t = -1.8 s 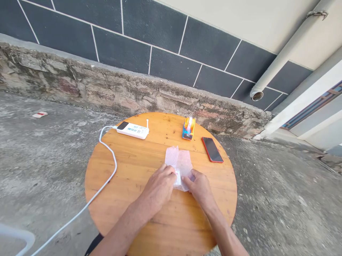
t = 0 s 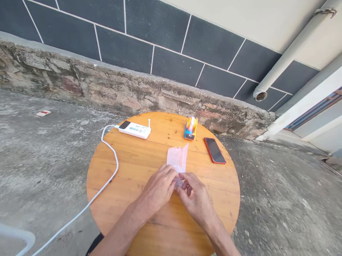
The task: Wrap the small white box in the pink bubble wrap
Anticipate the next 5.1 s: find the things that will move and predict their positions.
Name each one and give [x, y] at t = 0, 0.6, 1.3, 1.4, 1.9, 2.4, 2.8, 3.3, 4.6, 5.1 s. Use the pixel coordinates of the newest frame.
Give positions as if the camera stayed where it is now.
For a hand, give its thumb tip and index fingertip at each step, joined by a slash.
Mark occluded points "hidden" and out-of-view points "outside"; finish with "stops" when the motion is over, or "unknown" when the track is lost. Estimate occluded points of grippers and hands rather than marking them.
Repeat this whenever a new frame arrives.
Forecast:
left hand: [172, 180]/[178, 183] [172, 180]/[177, 184] [170, 176]/[178, 173] [171, 174]/[178, 176] [172, 175]/[181, 175] [174, 178]/[179, 165] [174, 178]/[178, 166] [175, 177]/[179, 180] stops
right hand: [182, 188]/[177, 177] [184, 183]/[178, 169] [182, 185]/[176, 166] [183, 185]/[176, 166] [183, 184]/[177, 165] [183, 183]/[176, 163] [181, 183]/[179, 161] [198, 231]/[184, 221] [250, 255]/outside [231, 227]/[225, 220]

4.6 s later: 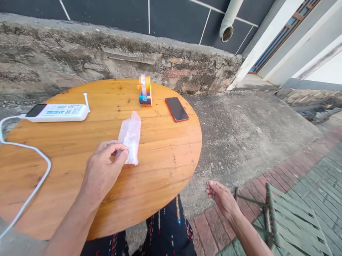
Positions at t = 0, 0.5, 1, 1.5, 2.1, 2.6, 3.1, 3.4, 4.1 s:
small white box: [128, 148] [126, 148] hidden hidden hidden hidden hidden [118, 169] [119, 154]
pink bubble wrap: [130, 140] [126, 139] [125, 141] [125, 141] [125, 142] [122, 141] [123, 159] [118, 159] [117, 150]
left hand: [123, 152]/[126, 151] [120, 151]/[126, 152] [118, 150]/[125, 152] [118, 151]/[124, 152] [118, 150]/[129, 145] [118, 151]/[129, 147] [115, 163]/[130, 159] [111, 185]/[125, 156] [117, 161]/[125, 155]
right hand: [209, 182]/[207, 184] [184, 173]/[180, 169] [141, 133]/[126, 130] [129, 133]/[130, 139] [130, 134]/[122, 133] [128, 165]/[119, 141] [133, 173]/[122, 158] [120, 166]/[119, 164] [123, 164]/[118, 152]

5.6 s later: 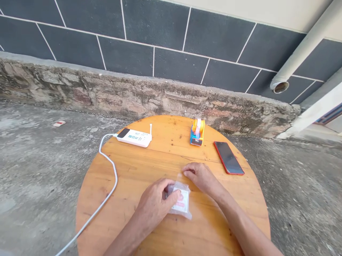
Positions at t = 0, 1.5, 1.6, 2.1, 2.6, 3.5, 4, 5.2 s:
left hand: [175, 192]/[178, 188] [174, 193]/[177, 189] [174, 192]/[177, 189] [175, 192]/[176, 187] [174, 193]/[176, 188] [175, 192]/[174, 184] [175, 191]/[178, 182] [175, 201]/[180, 189]
right hand: [187, 172]/[183, 174] [184, 172]/[183, 176] [184, 171]/[183, 175] [184, 172]/[184, 179] [184, 175]/[183, 178] [183, 175]/[181, 173] [184, 183]/[181, 183] [185, 189]/[178, 188]

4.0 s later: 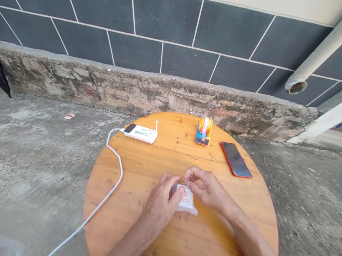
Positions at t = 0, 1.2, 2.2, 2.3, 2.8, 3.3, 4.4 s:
left hand: [180, 189]/[183, 181] [180, 199]/[185, 188] [181, 199]/[188, 188] [181, 199]/[188, 188] [180, 214]/[183, 178] [175, 211]/[183, 177] [166, 191]/[170, 170]
right hand: [189, 182]/[187, 182] [190, 188]/[184, 187] [192, 213]/[190, 176] [191, 213]/[187, 178] [191, 215]/[188, 178] [191, 219]/[190, 176] [196, 215]/[194, 173]

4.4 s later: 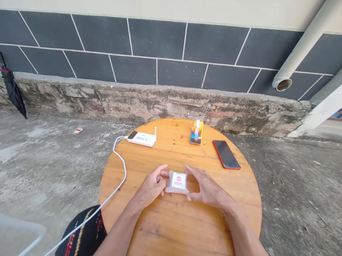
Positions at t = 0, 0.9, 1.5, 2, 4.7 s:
left hand: [164, 182]/[167, 166] [169, 178]/[173, 179] [170, 178]/[173, 175] [166, 184]/[171, 170] unknown

